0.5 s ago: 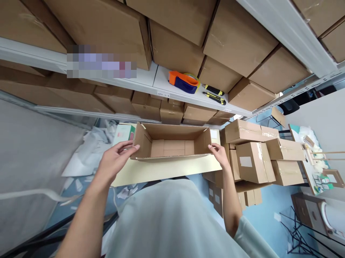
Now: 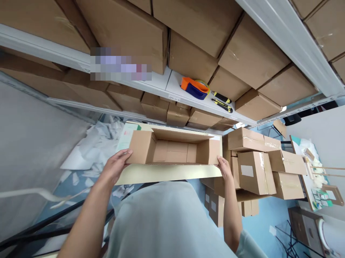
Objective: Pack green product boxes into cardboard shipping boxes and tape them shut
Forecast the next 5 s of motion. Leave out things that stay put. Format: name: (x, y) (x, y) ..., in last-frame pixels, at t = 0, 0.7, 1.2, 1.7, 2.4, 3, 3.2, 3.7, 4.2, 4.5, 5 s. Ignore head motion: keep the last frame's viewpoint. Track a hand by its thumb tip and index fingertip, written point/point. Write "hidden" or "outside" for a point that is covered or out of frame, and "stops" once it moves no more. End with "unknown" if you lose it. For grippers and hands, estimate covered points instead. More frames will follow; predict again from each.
long cardboard shipping box: (176, 148) (174, 150) (174, 150) (189, 148) (161, 169) outside outside outside outside outside outside
green and white product box: (128, 135) (121, 136) (125, 136) (128, 141) stops
left hand: (136, 148)/(132, 151) (132, 147)/(110, 143) (128, 146)/(115, 141) (134, 145)/(133, 137) outside/(51, 253) unknown
right hand: (218, 156)/(217, 161) (151, 132)/(158, 121) (120, 135)/(126, 122) (213, 149)/(225, 142) (193, 158)/(196, 151) outside unknown

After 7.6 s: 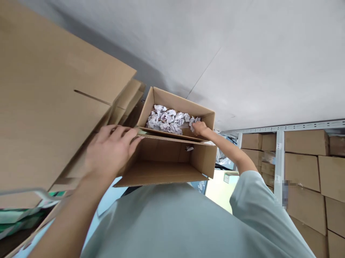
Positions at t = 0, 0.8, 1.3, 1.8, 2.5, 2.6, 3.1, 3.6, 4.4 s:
long cardboard shipping box: (167, 161) (167, 161) (168, 157) (167, 155) (166, 158) (165, 160) (161, 167) (164, 163) (193, 187)
small crumpled paper ball: (190, 148) (190, 148) (190, 148) (190, 148) (190, 148) (190, 148) (190, 148) (190, 148) (206, 174)
crumpled paper ball: (191, 138) (179, 155) (173, 150) (173, 150) (173, 150) (173, 150) hidden hidden hidden
white paper sheet: hidden hidden hidden hidden (181, 127) (178, 137) (149, 157) (152, 158) (192, 185)
left hand: (139, 136)/(138, 132) (142, 136)/(140, 132) (136, 136)/(140, 131) (137, 134)/(139, 131) (142, 134)/(143, 132) (141, 135)/(144, 132) (139, 138)/(146, 129) (128, 140)/(133, 119) (158, 185)/(153, 159)

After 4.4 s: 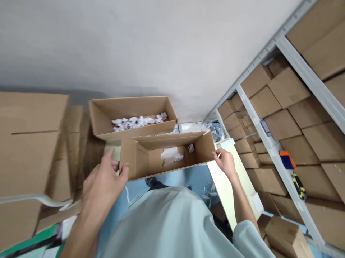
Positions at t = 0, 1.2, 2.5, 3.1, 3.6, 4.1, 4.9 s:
long cardboard shipping box: (168, 154) (249, 173) (242, 172) stops
green and white product box: (227, 144) (227, 144) hidden (266, 156) (248, 179) (239, 179) (249, 177)
small crumpled paper ball: (191, 148) (247, 185) (243, 186) (243, 186) hidden hidden hidden
white paper sheet: (171, 156) (240, 170) (232, 172) (232, 172) hidden hidden hidden
left hand: (125, 161)/(112, 148) (247, 154)/(246, 149) unknown
right hand: (213, 152)/(214, 157) (276, 200)/(270, 207) (260, 138)/(259, 135) (290, 170)/(297, 160) (261, 193)/(262, 186) (249, 187)/(246, 184) (262, 188)/(261, 186)

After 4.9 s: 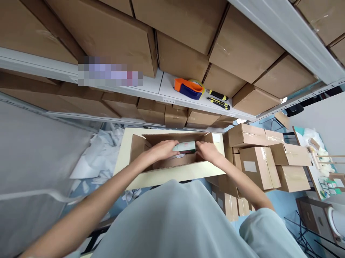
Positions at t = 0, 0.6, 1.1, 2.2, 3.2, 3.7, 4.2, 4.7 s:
long cardboard shipping box: (174, 150) (175, 149) (150, 185) outside outside hidden hidden hidden
green and white product box: (184, 147) (184, 149) (164, 182) outside outside stops
crumpled paper ball: (181, 156) (182, 156) hidden outside outside stops
white paper sheet: hidden (171, 156) (144, 198) hidden hidden hidden outside outside
left hand: (176, 153)/(177, 147) (136, 159)/(133, 163) (63, 242)/(69, 246) unknown
right hand: (198, 151)/(197, 146) (215, 153)/(215, 157) (201, 161)/(203, 165) unknown

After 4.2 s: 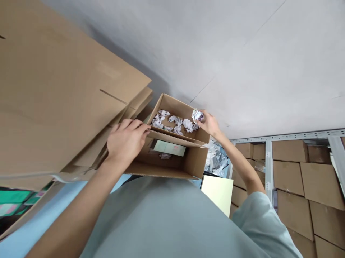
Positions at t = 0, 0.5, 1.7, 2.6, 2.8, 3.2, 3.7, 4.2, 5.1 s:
long cardboard shipping box: (168, 156) (167, 158) (166, 154) (170, 155) (169, 156) (168, 154) (159, 155) (196, 190) outside
green and white product box: (170, 148) (170, 148) (170, 148) (170, 148) (170, 148) (170, 148) (168, 149) (188, 182) (235, 249)
crumpled paper ball: (165, 156) (165, 156) (165, 156) (165, 156) (165, 156) (165, 156) (165, 158) (179, 189) (225, 247)
white paper sheet: (154, 145) (154, 145) (154, 145) (154, 145) (154, 145) (154, 145) (154, 146) (180, 178) (236, 239)
crumpled paper ball: (198, 116) (173, 152) (168, 149) (168, 149) (168, 149) (168, 149) (168, 150) (187, 181) (234, 246)
crumpled paper ball: hidden hidden (184, 125) (200, 143) (191, 151) (187, 153) (180, 154) (203, 195) outside
left hand: (146, 131)/(152, 131) (147, 132)/(152, 131) (145, 127)/(147, 128) (148, 130)/(149, 129) (148, 131)/(149, 129) (137, 140)/(134, 120) (115, 147)/(115, 132) (175, 167)/(176, 153) (248, 228)/(247, 221)
right hand: (197, 121)/(198, 111) (182, 155)/(173, 147) (184, 133)/(182, 124) (199, 147)/(200, 131) (189, 157)/(191, 143) (204, 161)/(207, 156) (204, 171)/(202, 174) (225, 218)/(220, 223) outside

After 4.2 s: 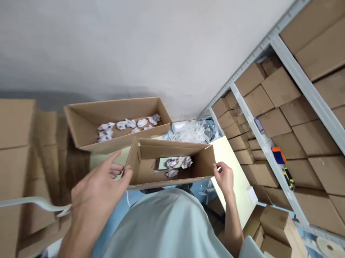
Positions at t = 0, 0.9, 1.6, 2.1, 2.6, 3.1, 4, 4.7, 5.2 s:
long cardboard shipping box: (170, 164) (253, 171) (250, 168) (249, 170) (253, 169) (251, 171) (244, 172) (242, 172) (239, 170)
green and white product box: (172, 163) (246, 173) (244, 169) (245, 170) (249, 171) (249, 171) hidden hidden hidden
crumpled paper ball: (172, 173) (239, 177) (239, 173) (241, 174) (246, 175) (246, 175) hidden hidden hidden
white paper sheet: (157, 166) (244, 168) (241, 163) (241, 164) (244, 165) (244, 165) hidden hidden hidden
crumpled paper ball: (172, 163) (243, 172) (243, 169) (244, 170) (248, 171) (248, 171) hidden hidden hidden
crumpled paper ball: (187, 163) (255, 180) (250, 177) (250, 177) (252, 178) (252, 178) hidden hidden hidden
left hand: (127, 163)/(122, 151) (243, 156)/(241, 153) (240, 158)/(235, 151) (238, 158)/(234, 154) (241, 158)/(238, 156) (244, 168)/(236, 165) (241, 160)/(238, 155) (241, 162)/(236, 156) unknown
right hand: (215, 163)/(214, 169) (266, 198)/(261, 200) (270, 183)/(269, 185) (268, 183)/(268, 184) (267, 177)/(267, 183) (265, 178)/(264, 182) (255, 189)/(255, 187) (253, 188)/(254, 188) (251, 188)/(255, 187)

